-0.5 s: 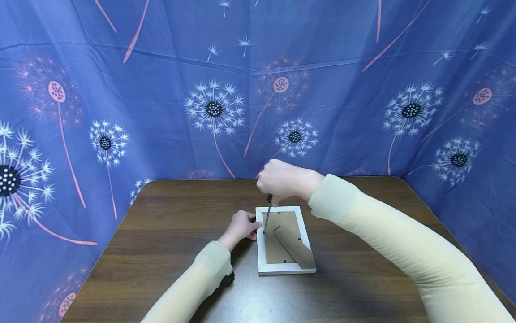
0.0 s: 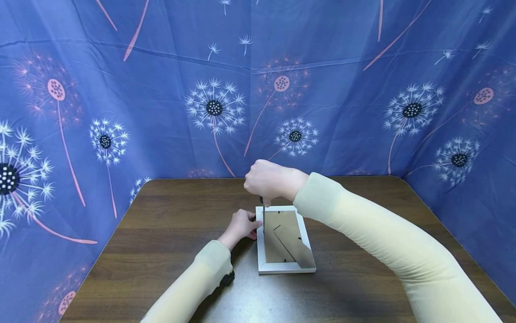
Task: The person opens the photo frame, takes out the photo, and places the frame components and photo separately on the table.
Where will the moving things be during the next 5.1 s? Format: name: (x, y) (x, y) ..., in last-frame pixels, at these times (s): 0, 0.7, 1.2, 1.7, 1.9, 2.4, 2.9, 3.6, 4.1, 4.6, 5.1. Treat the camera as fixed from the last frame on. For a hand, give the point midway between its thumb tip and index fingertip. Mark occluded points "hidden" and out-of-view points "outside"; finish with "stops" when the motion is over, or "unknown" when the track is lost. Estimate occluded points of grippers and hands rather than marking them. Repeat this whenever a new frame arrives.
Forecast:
black-handled screwdriver: (264, 208) (266, 209) (277, 206) (297, 192) (300, 192) (296, 192) (288, 197) (287, 197) (293, 197) (300, 201) (303, 202)
left hand: (268, 221) (268, 221) (267, 221) (266, 222) (266, 226) (273, 248) (273, 261) (273, 261) (272, 257) (270, 254) (268, 250)
right hand: (271, 200) (275, 202) (297, 200) (321, 196) (324, 201) (316, 205) (306, 207) (305, 208) (312, 211) (318, 215) (322, 217)

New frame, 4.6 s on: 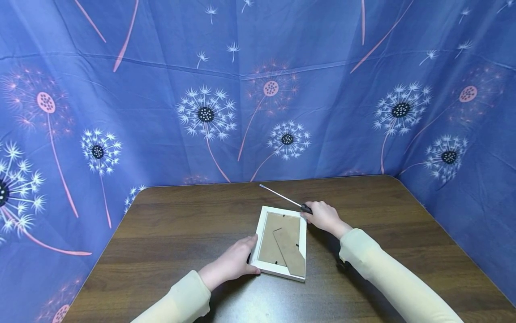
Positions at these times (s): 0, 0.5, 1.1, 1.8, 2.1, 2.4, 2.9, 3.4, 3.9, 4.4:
black-handled screwdriver: (293, 203) (296, 205) (300, 209) (303, 213) (306, 215) (307, 216) (308, 216) (300, 211) (300, 211) (304, 214)
left hand: (264, 257) (262, 253) (262, 253) (261, 254) (260, 251) (260, 249) (258, 247) (257, 250) (257, 254) (257, 248)
right hand: (312, 216) (315, 218) (318, 223) (321, 229) (323, 230) (325, 233) (326, 233) (318, 225) (318, 227) (322, 230)

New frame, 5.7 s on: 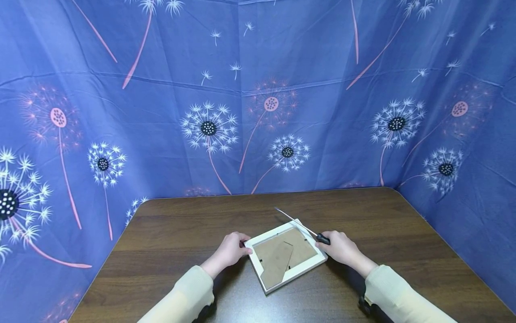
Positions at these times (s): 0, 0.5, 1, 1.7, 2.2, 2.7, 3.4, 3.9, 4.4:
black-handled screwdriver: (308, 231) (309, 234) (308, 238) (307, 241) (307, 241) (309, 239) (301, 241) (298, 243) (296, 243)
left hand: (258, 249) (257, 244) (257, 241) stops
right hand: (328, 248) (328, 253) (327, 257) (326, 262) (326, 262) (329, 257) (324, 248) stops

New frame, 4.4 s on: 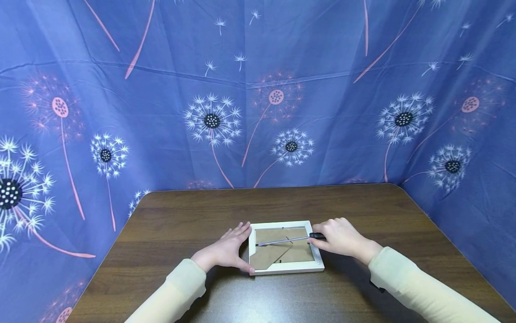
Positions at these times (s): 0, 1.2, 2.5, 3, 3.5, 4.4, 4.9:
black-handled screwdriver: (299, 239) (298, 239) (284, 229) (274, 226) (265, 226) (257, 223) (253, 222)
right hand: (324, 243) (322, 242) (306, 226) (292, 220) (277, 215) (260, 210) (255, 209)

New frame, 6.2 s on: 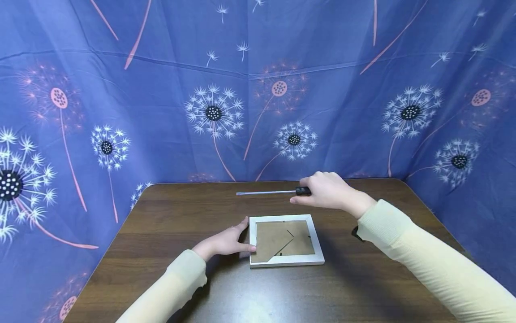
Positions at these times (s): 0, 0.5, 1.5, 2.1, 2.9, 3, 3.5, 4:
black-handled screwdriver: (285, 192) (306, 198) (300, 209) (303, 212) (306, 216) (306, 217) (308, 221) (308, 215)
right hand: (308, 199) (323, 215) (315, 220) (319, 226) (322, 231) stops

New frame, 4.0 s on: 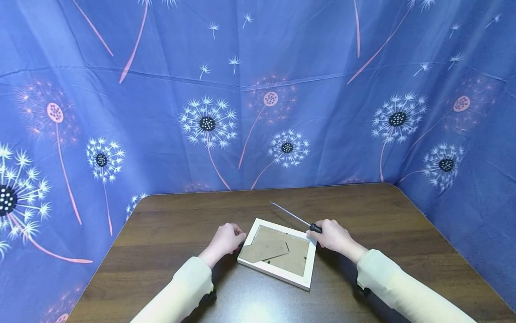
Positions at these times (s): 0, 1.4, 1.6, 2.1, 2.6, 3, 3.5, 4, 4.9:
black-handled screwdriver: (302, 221) (283, 219) (284, 219) (287, 222) (290, 224) (293, 227) (294, 227) (294, 230) (295, 236)
left hand: (249, 239) (267, 278) (266, 277) (264, 273) (263, 268) (261, 265) (263, 263) (262, 261) (261, 255)
right hand: (319, 238) (301, 231) (303, 232) (305, 232) (308, 237) (311, 240) (313, 242) (313, 245) (314, 253)

